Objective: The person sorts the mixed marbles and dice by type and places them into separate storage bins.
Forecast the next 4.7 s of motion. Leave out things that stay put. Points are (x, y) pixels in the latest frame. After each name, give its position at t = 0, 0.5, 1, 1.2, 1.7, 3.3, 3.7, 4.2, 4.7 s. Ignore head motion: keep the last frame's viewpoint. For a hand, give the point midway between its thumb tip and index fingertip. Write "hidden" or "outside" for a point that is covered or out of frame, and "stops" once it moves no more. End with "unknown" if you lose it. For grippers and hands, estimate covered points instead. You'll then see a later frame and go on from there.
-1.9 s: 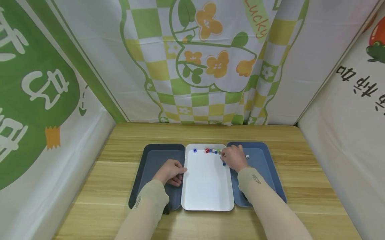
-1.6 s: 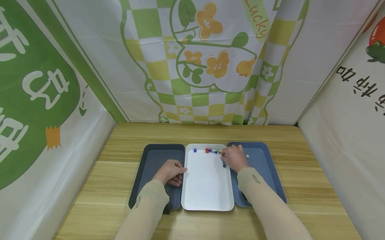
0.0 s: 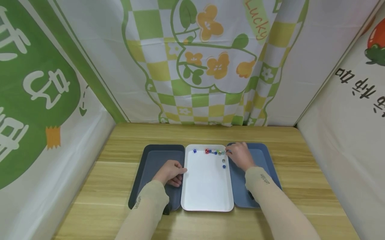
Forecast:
small white die: (225, 151) (228, 149) (235, 150) (237, 150) (246, 151) (252, 156) stops
right hand: (219, 151) (223, 149) (230, 149) (232, 150) (240, 151) (246, 155) stops

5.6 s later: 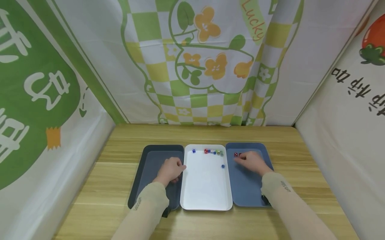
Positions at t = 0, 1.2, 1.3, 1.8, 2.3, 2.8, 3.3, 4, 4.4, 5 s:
blue glass marble: (223, 166) (223, 166) (223, 166) (223, 166) (223, 166) (223, 166) (223, 167) (220, 164) (212, 154) (193, 146)
left hand: (179, 168) (206, 156) (208, 156) (214, 161) (217, 164) (218, 165) (218, 167) (215, 163) (207, 154) (188, 146)
right hand: (229, 160) (223, 169) stops

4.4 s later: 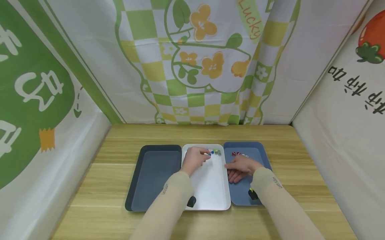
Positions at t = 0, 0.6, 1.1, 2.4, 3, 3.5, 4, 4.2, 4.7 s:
blue glass marble: (209, 154) (190, 146) (178, 150) (176, 156) (177, 157) (178, 157) (178, 153) stops
left hand: (204, 154) (186, 146) (174, 150) (172, 155) (173, 156) (173, 157) (172, 156) (171, 153) (181, 143)

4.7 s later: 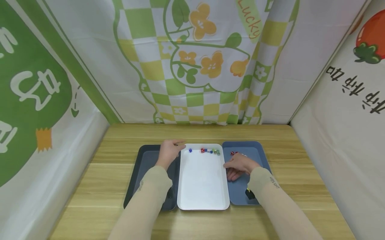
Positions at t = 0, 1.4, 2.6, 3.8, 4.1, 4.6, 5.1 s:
blue glass marble: (206, 150) hidden hidden (210, 159) (212, 159) (216, 160) (219, 159)
left hand: (180, 143) (201, 149) (202, 151) (205, 157) (206, 159) (210, 159) (212, 159)

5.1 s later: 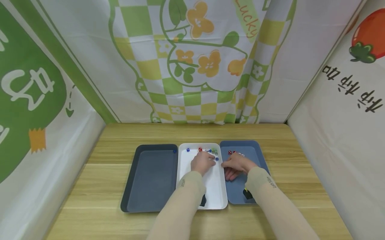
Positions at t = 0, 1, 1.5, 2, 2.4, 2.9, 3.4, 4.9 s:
blue glass marble: (217, 159) (217, 161) (210, 151) (194, 145) (180, 145) (171, 151) (168, 153) (166, 154)
left hand: (210, 159) (212, 161) (205, 150) (189, 144) (177, 144) (168, 149) (164, 151) (161, 153)

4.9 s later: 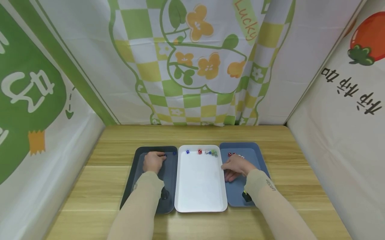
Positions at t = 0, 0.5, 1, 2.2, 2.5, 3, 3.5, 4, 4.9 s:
left hand: (161, 154) (160, 153) (160, 152) (187, 142) (194, 145) (201, 149) (205, 152) (207, 154) (211, 156)

